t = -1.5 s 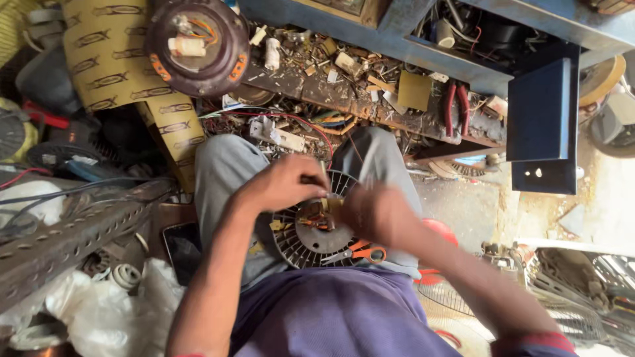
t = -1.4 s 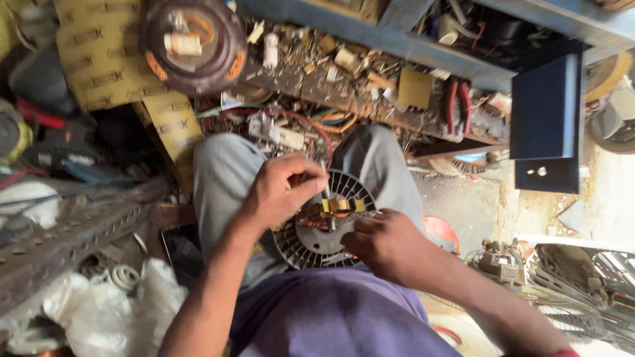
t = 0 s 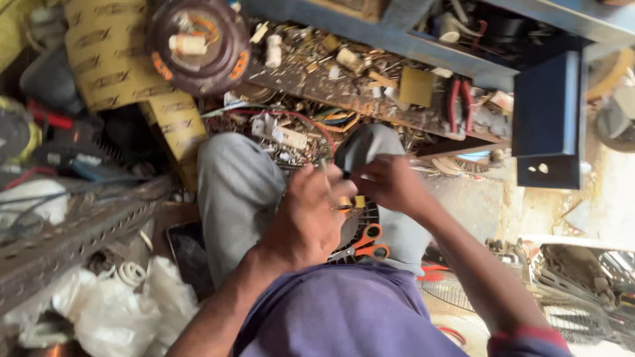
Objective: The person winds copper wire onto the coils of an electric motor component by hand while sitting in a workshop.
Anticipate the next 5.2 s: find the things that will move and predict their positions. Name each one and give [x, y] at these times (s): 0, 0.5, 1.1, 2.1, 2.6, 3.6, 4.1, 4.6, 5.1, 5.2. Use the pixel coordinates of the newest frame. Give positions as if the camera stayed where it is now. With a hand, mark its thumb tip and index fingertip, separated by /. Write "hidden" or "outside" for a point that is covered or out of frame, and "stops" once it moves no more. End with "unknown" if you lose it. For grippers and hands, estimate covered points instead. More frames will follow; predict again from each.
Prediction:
thin copper wire: [351, 178] [369, 212] [377, 201] [347, 180] [341, 158] [370, 184] [361, 167] [358, 154] [344, 183] [352, 167]
motor stator with copper coils and shaft: [342, 204] [339, 205] [345, 203] [327, 210] [333, 206] [335, 198] [337, 203] [327, 207] stops
left hand: [340, 219]/[342, 210] [338, 201]/[338, 199] [340, 208]/[341, 196] [338, 186]/[331, 176] [343, 180]/[334, 177] [346, 219]/[349, 214] [337, 203]/[339, 197] [329, 186]/[331, 181] [341, 190]/[332, 181] [327, 196]/[329, 192]
right hand: [364, 184]/[362, 179] [381, 233]/[369, 228] [382, 219]/[374, 212] [349, 187]/[353, 183] [353, 162]/[349, 159] [373, 195]/[371, 189] [371, 228]/[368, 223] [351, 228]/[357, 220] [354, 187]/[355, 187] [354, 232]/[356, 230]

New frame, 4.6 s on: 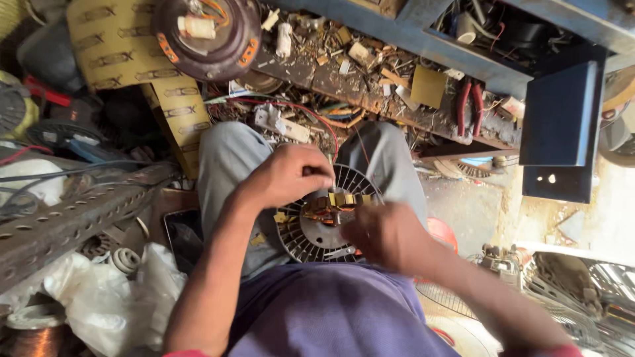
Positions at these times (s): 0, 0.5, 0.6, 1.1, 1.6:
thin copper wire: [364, 154] [348, 183] [356, 166] hidden hidden
motor stator with copper coils and shaft: [329, 206] [329, 215] [330, 210] [333, 210] [329, 219]
left hand: [333, 184]/[335, 179] [344, 190]/[335, 180] [330, 195]/[332, 191] [351, 187]/[341, 179] [338, 196]/[335, 187]
right hand: [353, 229]/[359, 221] [358, 187]/[359, 187] [356, 233]/[358, 232] [359, 189]/[364, 188] [348, 166]/[351, 157]

